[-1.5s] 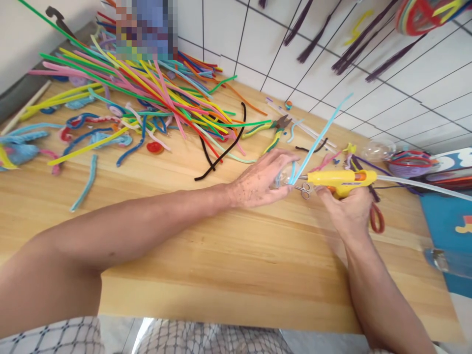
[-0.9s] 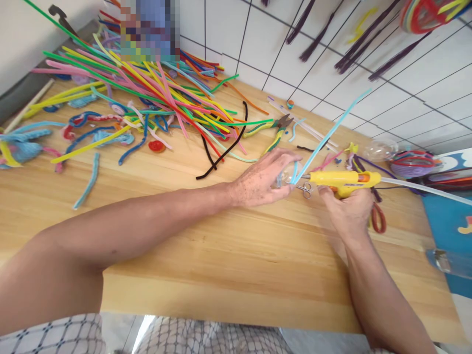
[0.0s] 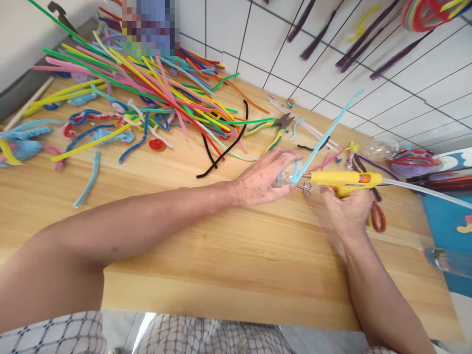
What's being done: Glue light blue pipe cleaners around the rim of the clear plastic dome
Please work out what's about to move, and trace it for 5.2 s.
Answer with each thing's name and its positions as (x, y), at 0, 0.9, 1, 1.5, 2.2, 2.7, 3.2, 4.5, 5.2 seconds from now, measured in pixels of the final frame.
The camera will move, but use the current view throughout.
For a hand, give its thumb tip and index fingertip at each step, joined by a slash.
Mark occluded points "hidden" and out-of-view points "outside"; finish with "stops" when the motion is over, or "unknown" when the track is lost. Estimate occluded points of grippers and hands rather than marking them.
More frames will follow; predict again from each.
yellow hot glue gun: (347, 181) (346, 181) (346, 181) (346, 181) (346, 181) (348, 182) (349, 182) (351, 185) (417, 170)
right hand: (320, 186)/(323, 191) (321, 187)/(323, 191) (321, 187)/(323, 191) (322, 188)/(324, 193) (323, 188)/(327, 195) (324, 188)/(330, 195) (324, 188)/(331, 195) (329, 188)/(333, 190) (367, 172)/(376, 171)

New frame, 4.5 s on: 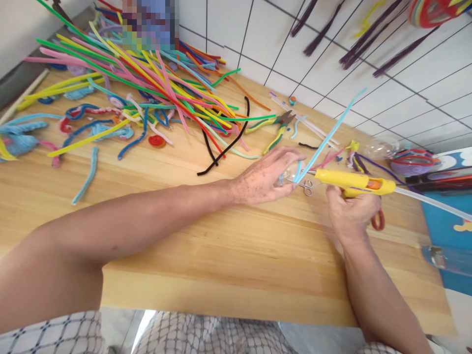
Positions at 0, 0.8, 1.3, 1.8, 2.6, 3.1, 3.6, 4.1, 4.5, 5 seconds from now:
long light blue pipe cleaner: (327, 137) (329, 137) (328, 137) (330, 137) (315, 141) (314, 142) (310, 147) stops
yellow hot glue gun: (355, 183) (409, 168) (416, 201) stops
right hand: (330, 187)/(333, 188) (368, 171)/(377, 170) (396, 203)/(409, 202) (395, 221)/(409, 222) (300, 165)/(301, 155) (299, 164)/(301, 156) (302, 162)/(301, 156) (299, 164)/(301, 157) stops

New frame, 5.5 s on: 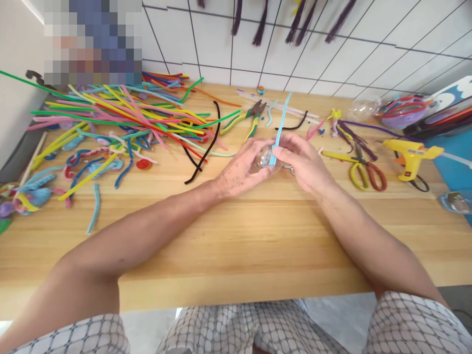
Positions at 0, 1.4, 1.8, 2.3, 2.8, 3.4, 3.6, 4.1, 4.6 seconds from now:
long light blue pipe cleaner: (280, 130) (279, 132) (278, 132) (279, 132) (280, 128) (283, 125) (283, 126) (295, 110) (280, 118)
left hand: (274, 170)/(279, 143) (268, 172)/(277, 146) (274, 170)/(276, 145) (272, 173)/(278, 145) (274, 169)/(275, 148) (273, 167)/(274, 149) (273, 168)/(274, 148) (269, 167)/(271, 147) (269, 164)/(268, 144)
right hand: (269, 149)/(273, 143) (268, 149)/(272, 145) (267, 149)/(271, 144) (269, 149)/(272, 143) (267, 152)/(271, 146) (268, 150)/(271, 145) (269, 150)/(271, 146) (280, 140)/(279, 139) (276, 154)/(275, 146)

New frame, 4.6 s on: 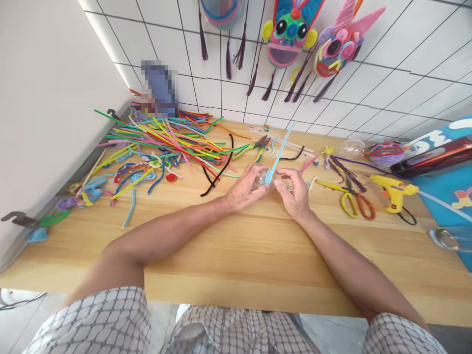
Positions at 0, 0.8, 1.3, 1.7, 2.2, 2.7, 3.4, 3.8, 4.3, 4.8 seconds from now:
long light blue pipe cleaner: (280, 152) (275, 156) (275, 157) (285, 148) (289, 151) (290, 149) (286, 148) stops
yellow hot glue gun: (395, 189) (395, 189) (395, 189) (395, 189) (396, 186) (363, 182) (315, 175) stops
right hand: (275, 179)/(276, 173) (272, 188)/(268, 178) (271, 187)/(266, 177) (295, 179)/(293, 175) (385, 195)/(407, 200) unknown

